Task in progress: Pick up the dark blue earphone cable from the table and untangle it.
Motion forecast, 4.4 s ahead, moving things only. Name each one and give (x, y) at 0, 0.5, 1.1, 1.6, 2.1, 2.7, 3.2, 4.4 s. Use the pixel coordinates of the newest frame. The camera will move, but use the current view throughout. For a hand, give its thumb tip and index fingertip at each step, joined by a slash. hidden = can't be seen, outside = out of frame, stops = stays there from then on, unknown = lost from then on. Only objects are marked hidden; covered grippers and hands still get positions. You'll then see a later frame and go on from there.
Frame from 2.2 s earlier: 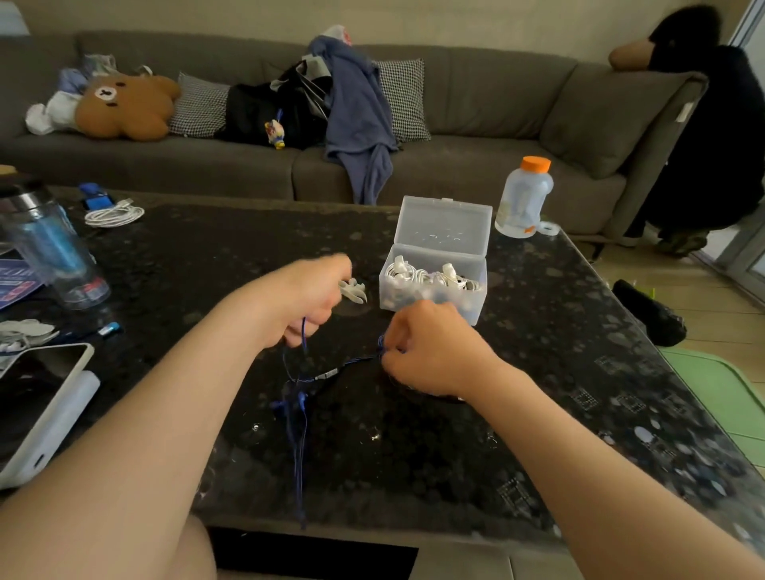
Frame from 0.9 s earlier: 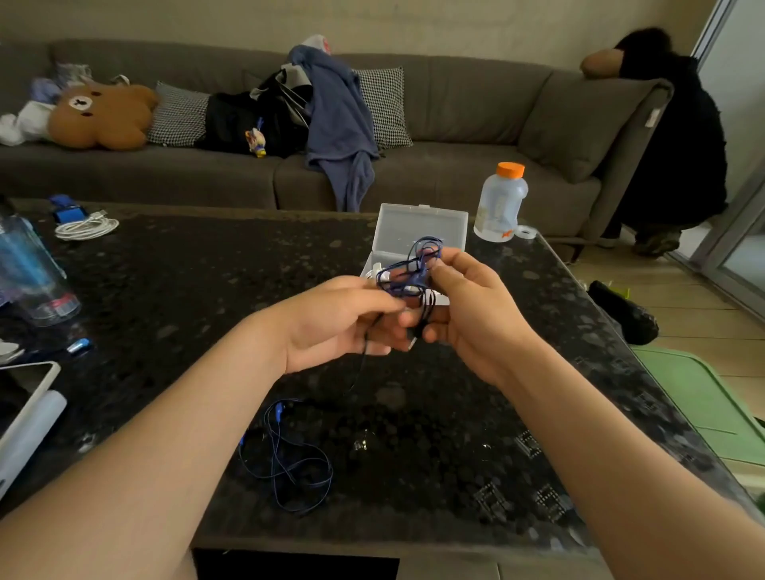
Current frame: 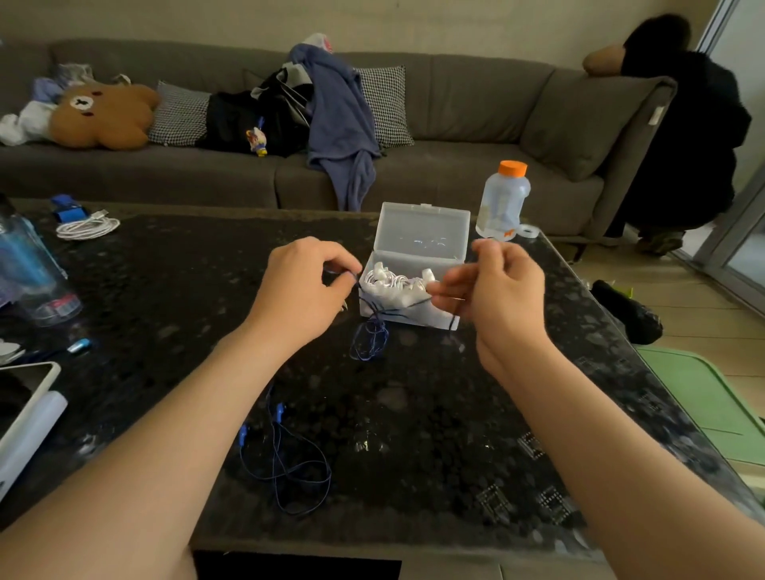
dark blue earphone cable: (369, 332) (402, 297) (385, 271) (356, 325) (397, 292) (375, 287) (427, 289) (377, 387)
left hand: (355, 272)/(363, 264) (365, 234)/(362, 285) (296, 230)/(311, 258) (331, 225)/(341, 249) (335, 237)/(337, 249) (272, 274)/(245, 259) (417, 314)/(438, 279) (383, 354)/(402, 365)
right hand: (490, 246)/(471, 243) (432, 282)/(429, 314) (547, 260)/(519, 263) (457, 347)/(478, 331) (386, 309)/(385, 289) (480, 282)/(473, 287) (405, 282)/(407, 298) (478, 261)/(447, 281)

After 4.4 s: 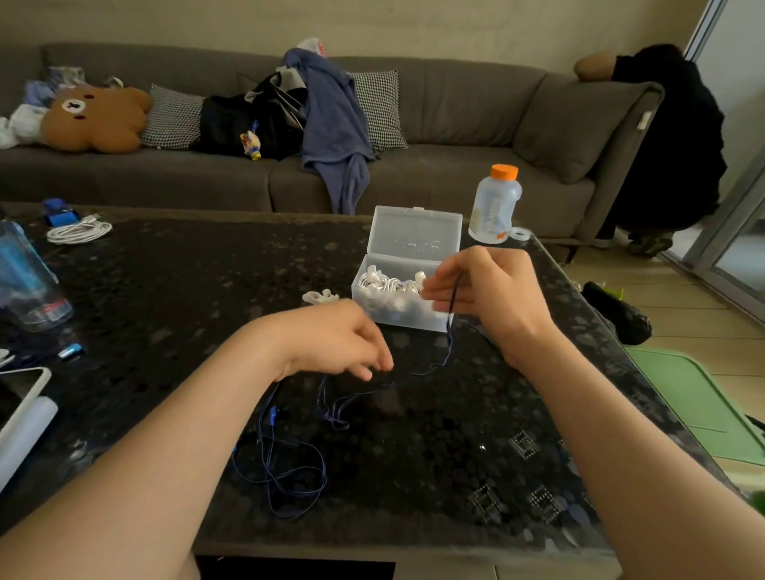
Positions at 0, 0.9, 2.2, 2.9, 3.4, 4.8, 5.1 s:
dark blue earphone cable: (371, 390) (405, 369) (398, 372) (395, 380) (386, 375) (375, 291) (369, 326)
left hand: (377, 357)/(395, 368) (394, 269)/(409, 298) (395, 279)/(406, 305) (364, 239)/(386, 256) (381, 281)/(398, 313) (356, 248)/(377, 241) (285, 238)/(304, 224)
right hand: (469, 264)/(439, 284) (460, 303)/(455, 298) (427, 268)/(418, 300) (399, 303)/(414, 342) (399, 294)/(399, 328) (387, 316)/(379, 337) (388, 332)/(403, 371)

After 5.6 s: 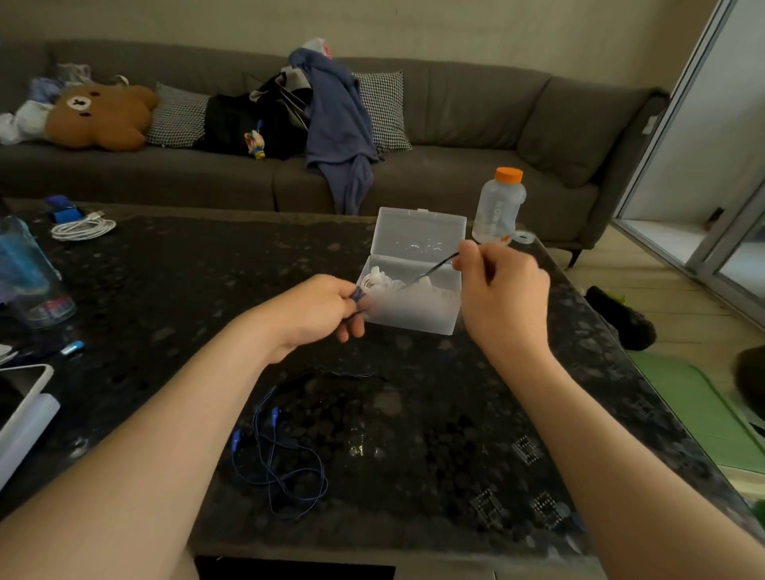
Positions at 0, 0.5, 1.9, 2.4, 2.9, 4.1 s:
dark blue earphone cable: (388, 289) (362, 310) (387, 283) (389, 313) (331, 245) (396, 273)
left hand: (349, 299)/(374, 314) (375, 292)/(402, 308) (382, 248)/(397, 263) (384, 292)/(385, 332) (311, 213)/(314, 217) (388, 251)/(424, 273)
right hand: (470, 243)/(458, 267) (384, 306)/(383, 274) (407, 296)/(413, 335) (406, 313)/(405, 330) (443, 288)/(441, 294) (432, 299)/(416, 318)

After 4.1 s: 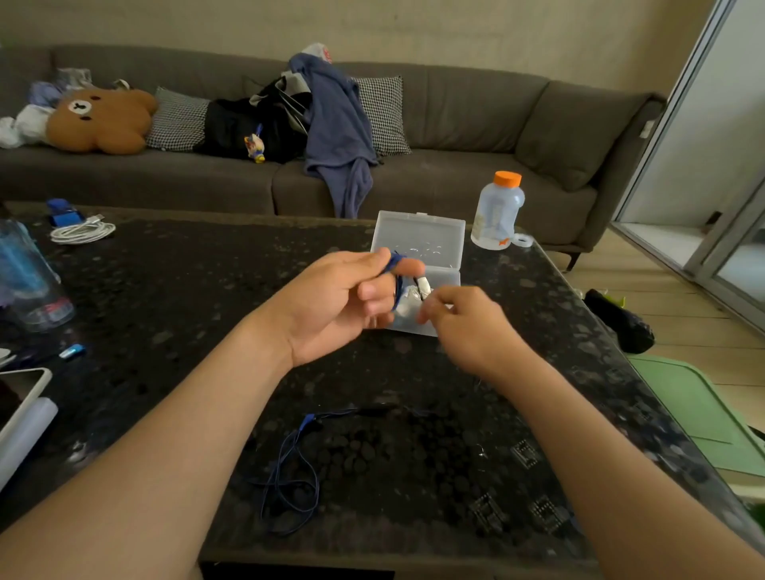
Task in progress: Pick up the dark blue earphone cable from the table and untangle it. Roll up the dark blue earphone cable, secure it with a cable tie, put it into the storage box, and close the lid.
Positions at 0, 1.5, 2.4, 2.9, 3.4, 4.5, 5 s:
dark blue earphone cable: (396, 277) (393, 304) (387, 306) (384, 281) (388, 319) (385, 276) (375, 277)
left hand: (387, 256)/(424, 277) (391, 286)/(411, 320) (374, 301)/(389, 321) (377, 259)/(414, 271) (384, 299)/(381, 331) (380, 230)/(385, 277) (372, 224)/(378, 275)
right hand: (431, 303)/(416, 322) (429, 287)/(431, 302) (414, 299)/(407, 315) (408, 301)/(403, 316) (402, 311)/(396, 330) (392, 265)/(384, 264) (387, 265)/(378, 266)

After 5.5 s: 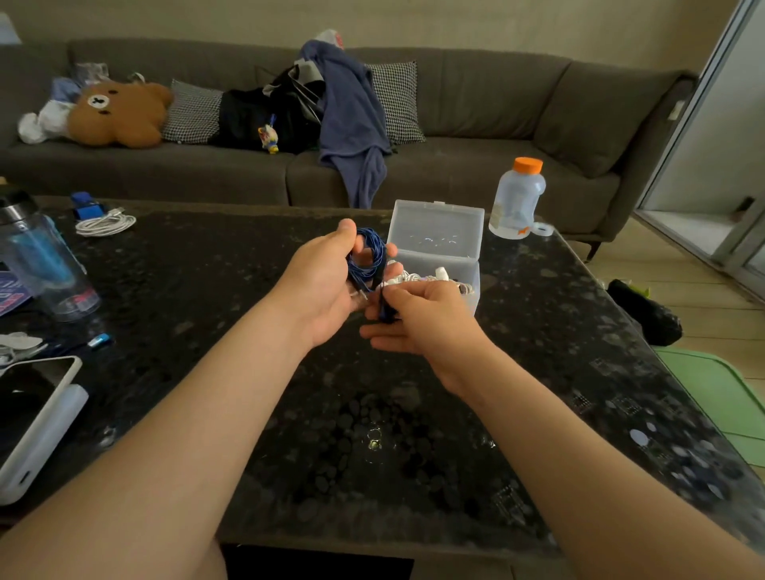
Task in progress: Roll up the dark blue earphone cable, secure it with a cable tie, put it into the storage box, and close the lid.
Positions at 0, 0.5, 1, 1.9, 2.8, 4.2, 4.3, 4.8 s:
dark blue earphone cable: (367, 258) (302, 252) (307, 244) (328, 276) (363, 288) (383, 254) (383, 254) (375, 261)
white cable tie: hidden (335, 295) (351, 296) (382, 299) (385, 276) (377, 257) (376, 254) (370, 264)
left hand: (345, 226)/(363, 249) (271, 219)/(300, 226) (277, 214)/(305, 224) (309, 239)/(332, 260) (356, 230)/(372, 275) (393, 267)/(388, 255) (388, 263)/(384, 245) (358, 235)/(377, 243)
right hand: (387, 288)/(371, 301) (357, 325)/(346, 303) (334, 330)/(325, 300) (378, 307)/(384, 290) (376, 268)/(377, 268) (379, 282)/(385, 245) (379, 279)/(384, 245) (389, 266)/(383, 235)

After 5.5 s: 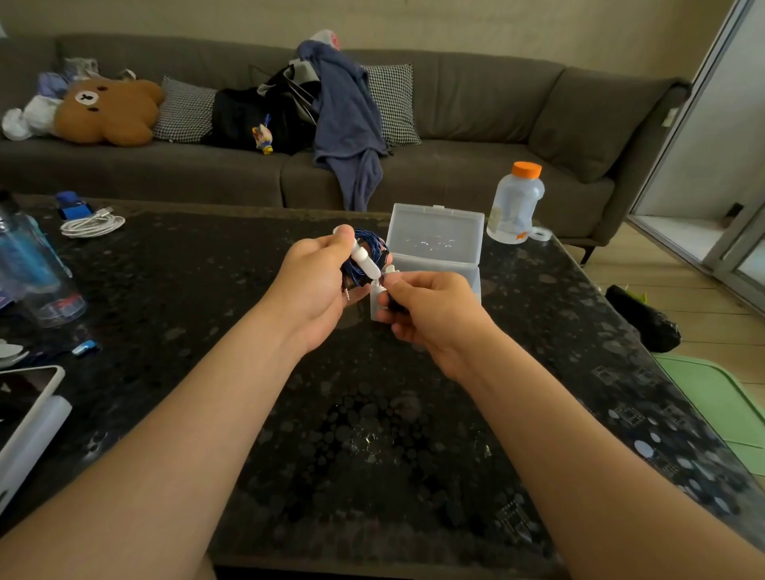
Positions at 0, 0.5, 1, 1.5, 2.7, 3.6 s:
dark blue earphone cable: (366, 256) (372, 257) (404, 266) (419, 255) (427, 271) hidden
white cable tie: (367, 264) (375, 257) (411, 274) (408, 248) (424, 267) hidden
translucent storage box with hinged lid: (433, 256) (433, 256) (433, 256) (433, 256) (474, 236) (440, 275)
left hand: (343, 229)/(364, 243) (355, 241)/(366, 247) (400, 269)/(407, 265) (403, 250)/(399, 239) (420, 270)/(395, 219) (385, 264)/(377, 278)
right hand: (390, 277)/(377, 288) (391, 285)/(382, 274) (424, 287)/(418, 276) (484, 273)/(471, 278) (474, 204)/(469, 224) (429, 315)/(424, 264)

